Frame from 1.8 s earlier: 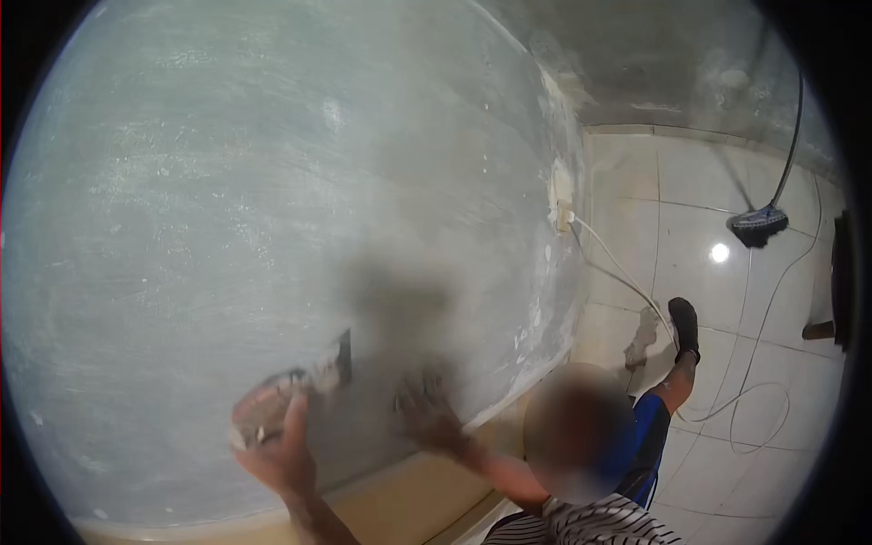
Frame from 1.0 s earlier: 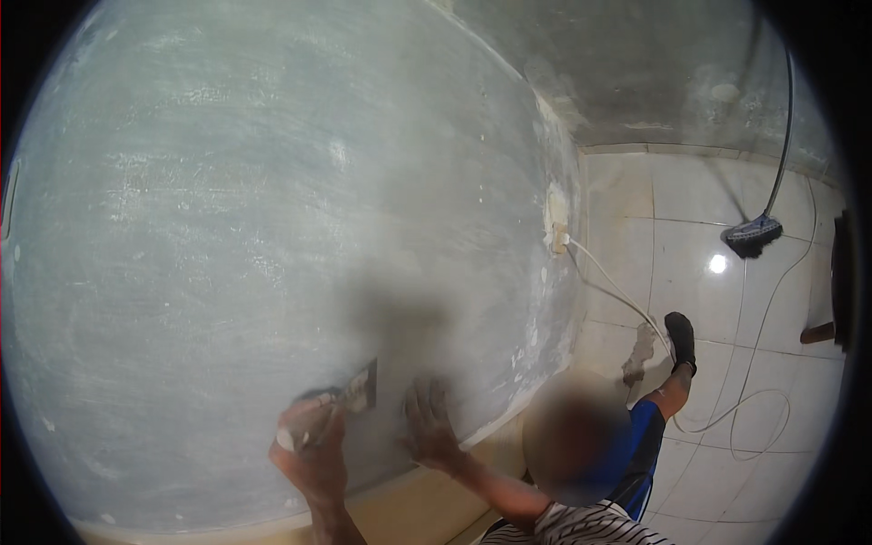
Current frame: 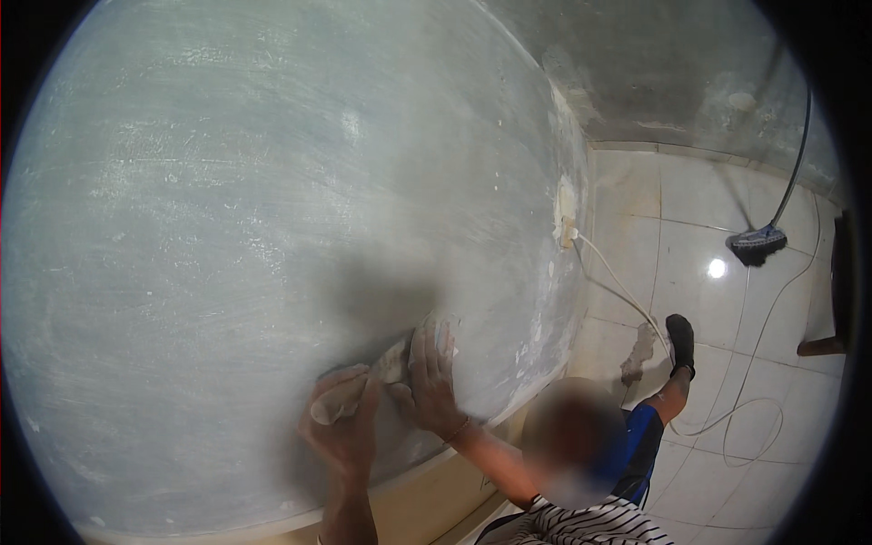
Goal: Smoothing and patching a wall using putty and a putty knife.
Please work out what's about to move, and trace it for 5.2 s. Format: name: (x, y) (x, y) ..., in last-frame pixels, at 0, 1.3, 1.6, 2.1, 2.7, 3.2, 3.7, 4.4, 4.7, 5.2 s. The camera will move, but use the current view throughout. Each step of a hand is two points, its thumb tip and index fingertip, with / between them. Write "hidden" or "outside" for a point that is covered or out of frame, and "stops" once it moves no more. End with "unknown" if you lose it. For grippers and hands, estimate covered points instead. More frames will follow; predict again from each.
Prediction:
metal putty knife: (371, 379) (318, 383) (333, 372) (288, 371) (338, 360) (313, 381) (301, 371) (296, 369) (330, 365) (258, 422)
piece of sandpaper: (439, 341) (427, 384) (439, 369) (438, 362) (433, 313) (410, 397) (431, 353) (414, 378) (407, 384) (423, 391)
left hand: (362, 391)/(342, 381) (330, 396)/(305, 384) (329, 378)/(304, 366) (292, 371)/(262, 358) (327, 364)/(302, 354) (308, 383)/(282, 372) (290, 375)/(262, 366) (286, 369)/(263, 361) (322, 367)/(299, 359) (253, 419)/(232, 412)
right hand: (388, 385)/(416, 333) (397, 423)/(415, 374) (398, 401)/(420, 344) (390, 392)/(413, 335) (383, 382)/(403, 320) (373, 432)/(390, 379) (381, 400)/(406, 344) (369, 420)/(386, 367) (369, 421)/(384, 368) (380, 432)/(387, 381)

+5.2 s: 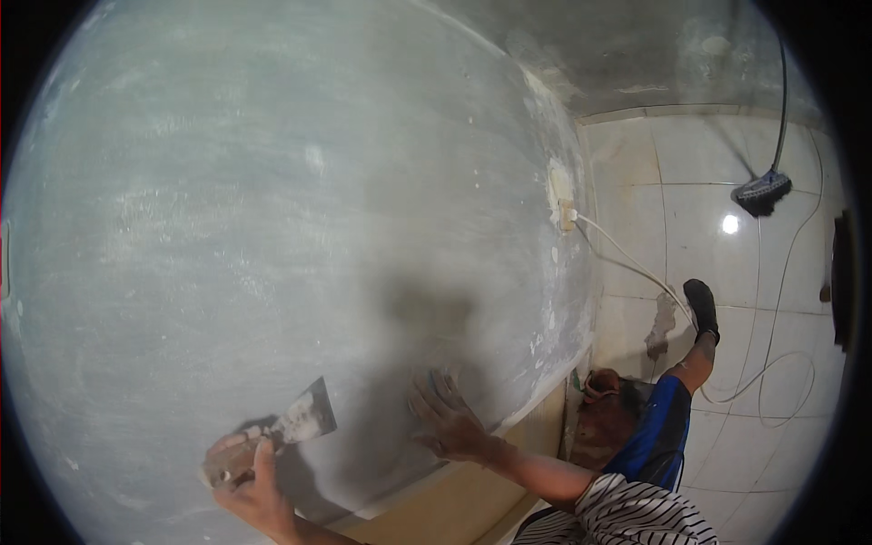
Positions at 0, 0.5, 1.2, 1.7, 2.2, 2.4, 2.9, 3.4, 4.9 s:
metal putty knife: (277, 433) (307, 380) (274, 389) (321, 357) (315, 351) (273, 359) (327, 335) (305, 339) (301, 351)
piece of sandpaper: (439, 390) (436, 377) (433, 359) (398, 336) (421, 334) (427, 323) (437, 310) (472, 289) (393, 340)
left hand: (272, 431)/(253, 426) (288, 388)/(266, 382) (275, 389)/(250, 381) (309, 367)/(286, 360) (308, 355)/(289, 348) (266, 363)/(246, 356) (315, 342)/(294, 331) (293, 344)/(267, 335) (279, 351)/(256, 345)

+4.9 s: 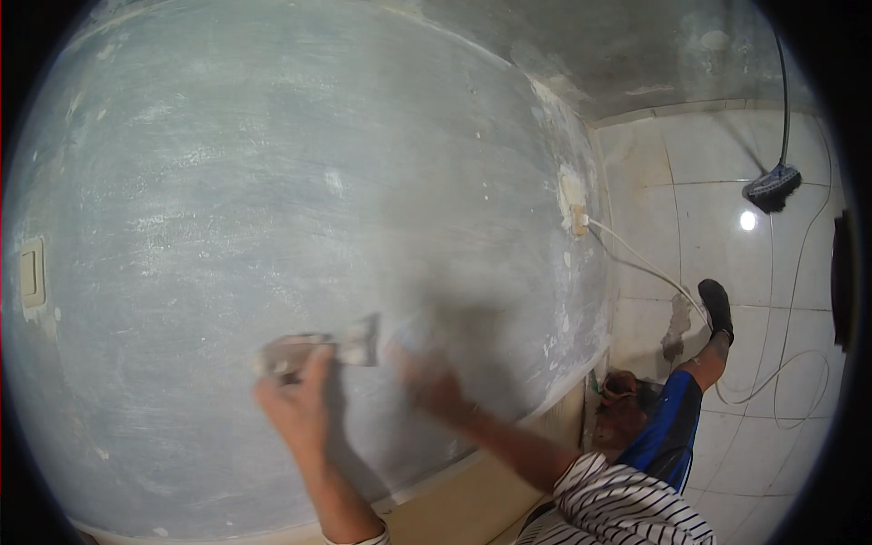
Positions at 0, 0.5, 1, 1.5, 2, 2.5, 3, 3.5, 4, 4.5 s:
metal putty knife: (327, 352) (323, 352) (341, 357) (330, 359) (328, 356) (323, 352) (325, 356) (315, 368) (390, 463) (477, 532)
piece of sandpaper: (413, 343) (406, 284) (436, 344) (439, 331) (439, 325) (440, 320) (422, 286) (404, 277) (620, 320) (633, 466)
left hand: (308, 351)/(288, 346) (316, 349)/(300, 343) (345, 350)/(327, 348) (328, 357)/(311, 354) (326, 352)/(310, 350) (325, 348)/(307, 346) (325, 355)/(307, 353) (312, 366)/(297, 363) (401, 470)/(389, 461) (485, 535)/(479, 528)
right hand: (418, 352)/(410, 330) (390, 330)/(379, 305) (415, 354)/(405, 333) (415, 340)/(407, 318) (424, 337)/(411, 315) (428, 331)/(417, 311) (409, 332)/(394, 314) (400, 321)/(379, 297) (647, 314)/(637, 307) (660, 464)/(651, 458)

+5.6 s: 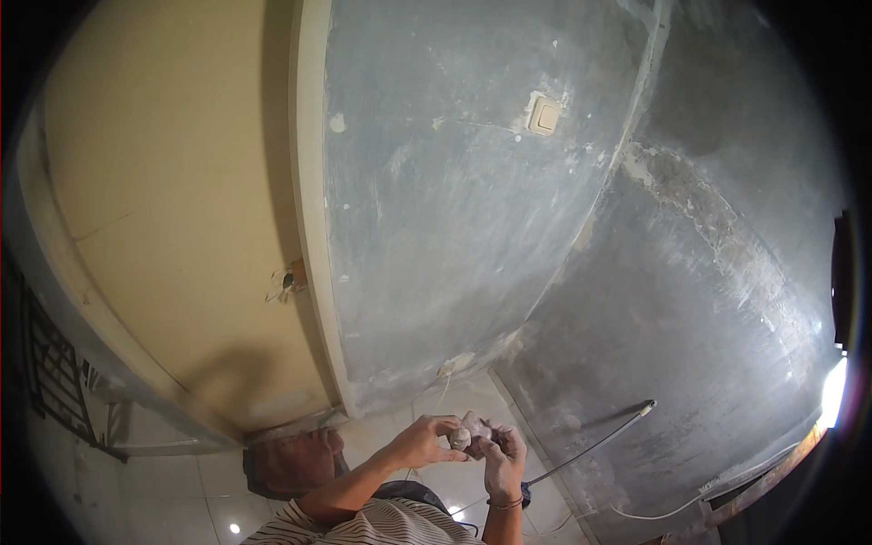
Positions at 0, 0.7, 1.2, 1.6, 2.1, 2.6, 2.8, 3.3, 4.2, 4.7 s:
metal putty knife: (461, 436) (479, 465) (494, 457) (505, 452) (490, 433) (486, 396) (466, 366) (457, 342) (464, 333) (500, 351)
piece of sandpaper: (477, 432) (497, 454) (494, 473) (499, 469) (490, 445) (481, 410) (454, 371) (437, 333) (452, 326) (451, 312)
left hand: (465, 458)/(465, 441) (471, 483)/(492, 465) (466, 511)/(478, 497) (469, 481)/(473, 471) (471, 489)/(465, 449) (460, 428)/(458, 408) (443, 390)/(442, 376) (423, 347)/(431, 341) (442, 350)/(457, 334) (444, 324)/(453, 301)
right hand: (486, 438)/(489, 425) (510, 458)/(474, 448) (499, 477)/(479, 479) (509, 471)/(492, 470) (483, 455)/(474, 453) (479, 415)/(464, 420) (466, 385)/(448, 390) (435, 346)/(441, 348) (452, 328)/(452, 333) (492, 349)/(486, 352)

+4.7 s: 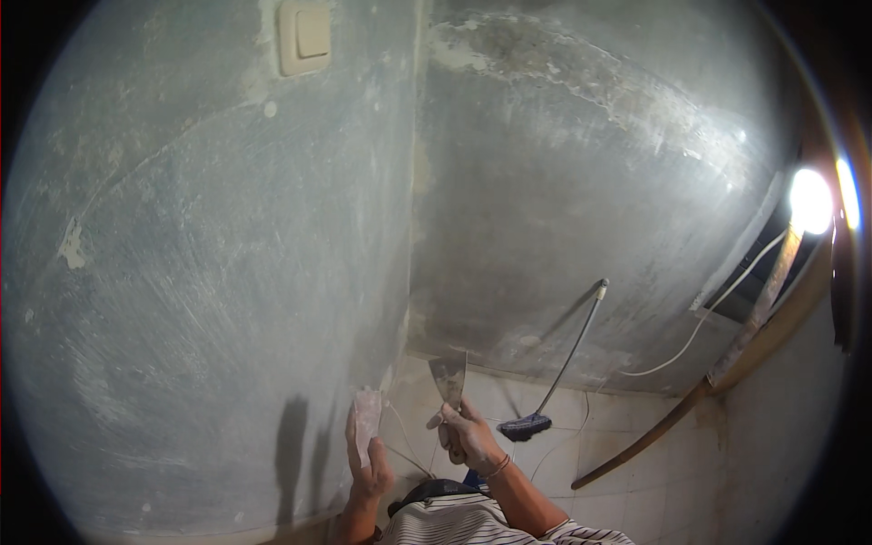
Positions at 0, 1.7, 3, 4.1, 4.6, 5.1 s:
metal putty knife: (451, 398) (430, 346) (446, 326) (466, 332) (470, 328) (463, 331)
piece of sandpaper: (367, 420) (365, 392) (370, 337) (397, 316) (398, 297) (391, 298)
left hand: (374, 439)/(355, 405) (388, 378)/(365, 379) (392, 333)/(377, 327) (407, 322)/(407, 302) (411, 304)/(411, 284) (407, 312)/(405, 289)
right hand: (443, 406)/(437, 409) (450, 347)/(434, 340) (458, 333)/(446, 322) (482, 339)/(466, 328) stops

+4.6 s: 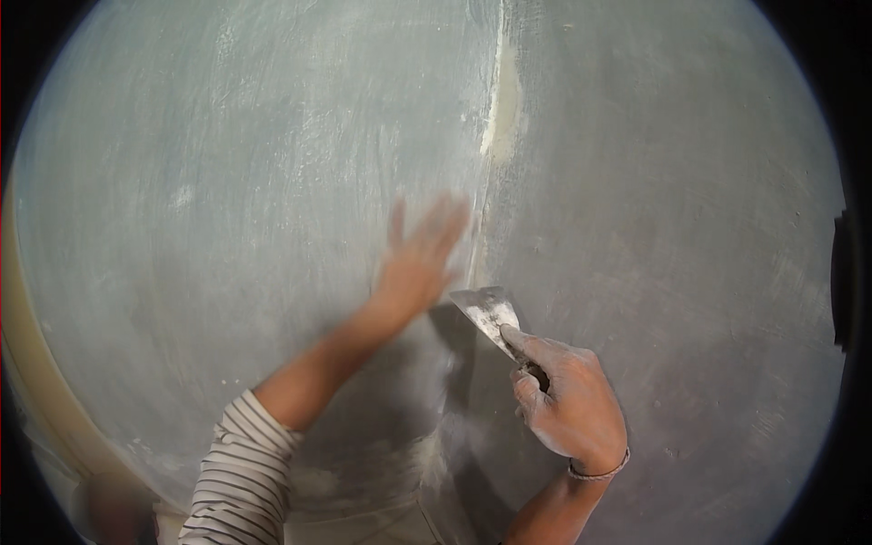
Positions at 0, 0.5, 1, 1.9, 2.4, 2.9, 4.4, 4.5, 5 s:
metal putty knife: (504, 334) (490, 335) (501, 332) (479, 317) (474, 305) (502, 287) (473, 307) (491, 296) (491, 298)
piece of sandpaper: (436, 234) (429, 234) (442, 207) (377, 302) (393, 296) (435, 270) (384, 204) (403, 220) (418, 299)
left hand: (458, 278)/(464, 223) (448, 293)/(456, 236) (468, 260)/(470, 204) (412, 341)/(391, 272) (415, 338)/(410, 270) (458, 312)/(456, 250) (413, 260)/(398, 194) (435, 267)/(419, 206) (426, 310)/(434, 269)
right hand: (533, 380)/(515, 331) (525, 380)/(505, 333) (531, 378)/(512, 333) (493, 360)/(488, 304) (478, 345)/(482, 290) (502, 341)/(512, 278) (490, 358)/(484, 298) (497, 353)/(496, 290) (506, 354)/(504, 289)

